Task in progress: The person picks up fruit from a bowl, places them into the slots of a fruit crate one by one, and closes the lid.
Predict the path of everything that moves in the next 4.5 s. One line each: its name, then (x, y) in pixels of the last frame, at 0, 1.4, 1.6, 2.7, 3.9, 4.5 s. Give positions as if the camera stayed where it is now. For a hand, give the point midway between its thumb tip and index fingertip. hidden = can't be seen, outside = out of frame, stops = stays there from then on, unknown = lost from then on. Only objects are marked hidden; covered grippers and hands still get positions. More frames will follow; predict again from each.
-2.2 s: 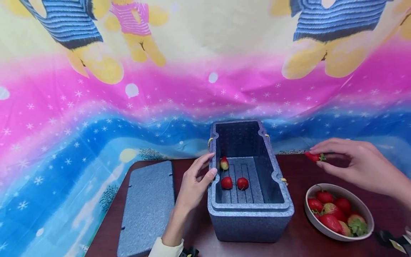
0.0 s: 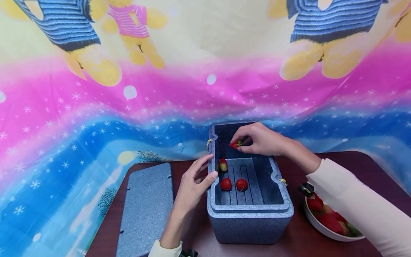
small red strawberry: (235, 144) (237, 177) stops
right hand: (237, 148) (235, 151) (236, 148) (301, 170) (331, 222) (331, 224)

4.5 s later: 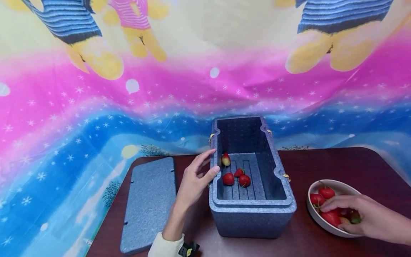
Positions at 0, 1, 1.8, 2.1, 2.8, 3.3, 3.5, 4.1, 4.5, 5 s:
plump red strawberry: (331, 217) (331, 216) (338, 209) (347, 199) (321, 151) (286, 137) (278, 135) (260, 133) (246, 135) (238, 138)
right hand: (335, 220) (334, 219) (340, 215) (343, 203) (323, 158) (288, 141) (280, 139) (260, 136) (247, 138) (239, 142)

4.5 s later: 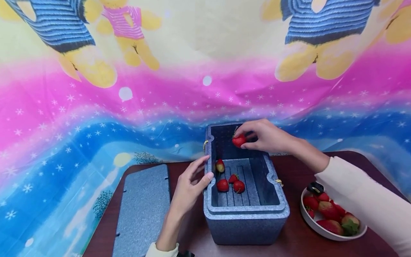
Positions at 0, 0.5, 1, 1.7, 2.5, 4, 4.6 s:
plump red strawberry: (240, 141) (231, 143) (230, 148) (234, 171) stops
right hand: (240, 144) (232, 147) (231, 150) (237, 144) (293, 164) (315, 205) (313, 208)

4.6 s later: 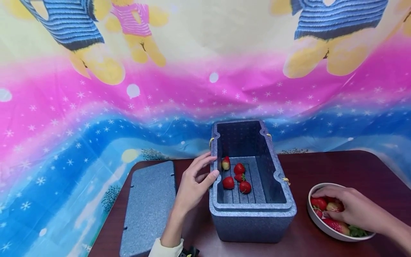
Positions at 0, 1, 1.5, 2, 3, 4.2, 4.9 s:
round red strawberry: (319, 203) (322, 199) (337, 172) (319, 155) (252, 138) (229, 148) (228, 155)
right hand: (321, 208) (326, 203) (335, 177) (323, 160) (254, 140) (231, 151) (230, 150)

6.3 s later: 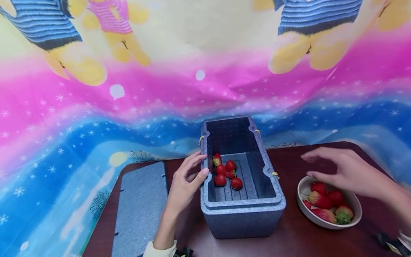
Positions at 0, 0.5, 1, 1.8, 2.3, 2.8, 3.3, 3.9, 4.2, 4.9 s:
red strawberry with yellow top: (319, 200) (319, 200) (319, 200) (318, 201) (317, 195) (317, 188) (319, 177) (310, 159) (305, 150) (287, 139)
right hand: (307, 168) (319, 196) (317, 201) (318, 205) (317, 198) (321, 190) (321, 180) (313, 163) (308, 154) (290, 143)

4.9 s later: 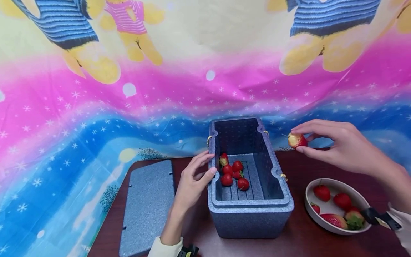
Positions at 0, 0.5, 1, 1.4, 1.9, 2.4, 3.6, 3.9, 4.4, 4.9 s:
red strawberry with yellow top: (297, 141) (281, 137) (259, 137) (252, 139) (245, 138) (236, 133) (233, 136) (235, 155) stops
right hand: (299, 145) (285, 141) (262, 138) (253, 140) (246, 139) (237, 135) (232, 138) (232, 132) (246, 132) (276, 143)

